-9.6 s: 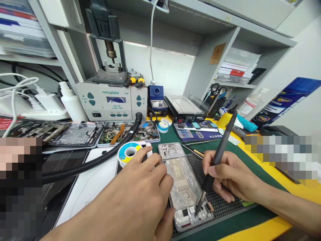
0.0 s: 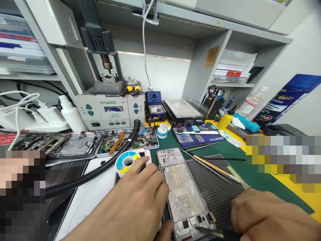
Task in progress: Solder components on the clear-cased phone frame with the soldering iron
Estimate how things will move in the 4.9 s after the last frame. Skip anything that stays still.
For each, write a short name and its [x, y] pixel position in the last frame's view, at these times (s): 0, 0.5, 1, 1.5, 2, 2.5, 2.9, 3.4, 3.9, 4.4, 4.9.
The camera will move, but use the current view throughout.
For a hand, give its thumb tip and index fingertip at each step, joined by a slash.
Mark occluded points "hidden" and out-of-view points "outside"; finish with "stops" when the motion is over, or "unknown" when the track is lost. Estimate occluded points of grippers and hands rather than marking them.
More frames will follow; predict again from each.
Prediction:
black soldering iron: hidden [247, 201] [230, 167] [226, 170] [223, 173] [229, 172] [228, 172] [232, 169] [235, 169] stops
left hand: [171, 215]/[167, 198] [171, 216]/[167, 198] [170, 213]/[167, 197] [170, 211]/[168, 196] [166, 213]/[167, 197] [159, 184]/[159, 196] [159, 198]/[171, 197] [156, 200]/[173, 197] [160, 203]/[174, 203] [159, 209]/[173, 203] [161, 209]/[179, 202]

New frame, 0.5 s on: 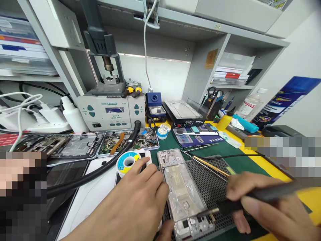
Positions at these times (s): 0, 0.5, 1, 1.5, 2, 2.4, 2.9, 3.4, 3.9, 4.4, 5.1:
black soldering iron: [246, 200] [229, 168] [225, 170] [222, 173] [228, 172] [227, 172] [231, 169] [234, 169] [233, 169] [234, 169] [244, 167]
left hand: [171, 216]/[167, 198] [170, 213]/[167, 197] [170, 210]/[168, 196] [166, 212]/[167, 197] [159, 184]/[160, 195] [160, 198]/[172, 197] [157, 199]/[173, 197] [160, 202]/[174, 202] [160, 208]/[173, 203] [161, 209]/[179, 202] [157, 223]/[177, 212]
right hand: [240, 192]/[231, 194] [216, 165]/[220, 178] [213, 168]/[213, 171] [209, 171]/[223, 176] [214, 168]/[224, 178] [216, 164]/[221, 175] [219, 167]/[222, 176] [219, 163]/[223, 177] [218, 168]/[224, 181] [219, 175]/[227, 180] [225, 174]/[231, 179]

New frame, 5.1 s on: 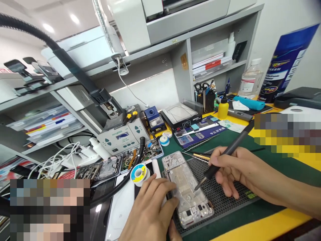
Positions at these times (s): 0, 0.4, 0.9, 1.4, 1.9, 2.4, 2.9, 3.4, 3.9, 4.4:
black soldering iron: [224, 155] [235, 154] [239, 151] [238, 151] [238, 151] [241, 150] [241, 151] [240, 149] [245, 147] [243, 149]
right hand: [207, 165]/[218, 168] [214, 164]/[224, 167] [214, 161]/[224, 167] [214, 159]/[222, 165] [215, 158]/[223, 165] [216, 158]/[224, 165] [216, 158]/[224, 165] [216, 154]/[223, 162] [219, 151]/[227, 160] [221, 151]/[228, 160]

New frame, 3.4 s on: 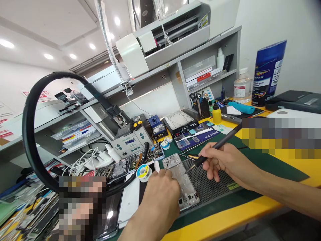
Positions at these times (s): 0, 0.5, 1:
left hand: [172, 195]/[175, 197] [169, 185]/[171, 189] [168, 190]/[169, 195]

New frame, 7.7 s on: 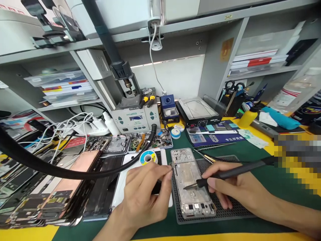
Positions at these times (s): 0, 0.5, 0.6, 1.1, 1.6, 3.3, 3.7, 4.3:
black soldering iron: [227, 174] [224, 176] [224, 178] [224, 179] [224, 179] hidden [239, 196] [230, 170]
left hand: [164, 172]/[170, 172] [159, 165]/[165, 167] [159, 165]/[163, 167] [160, 167]/[165, 167] [161, 167]/[166, 168] [161, 167]/[166, 167] [159, 167]/[165, 168] [157, 164]/[165, 165]

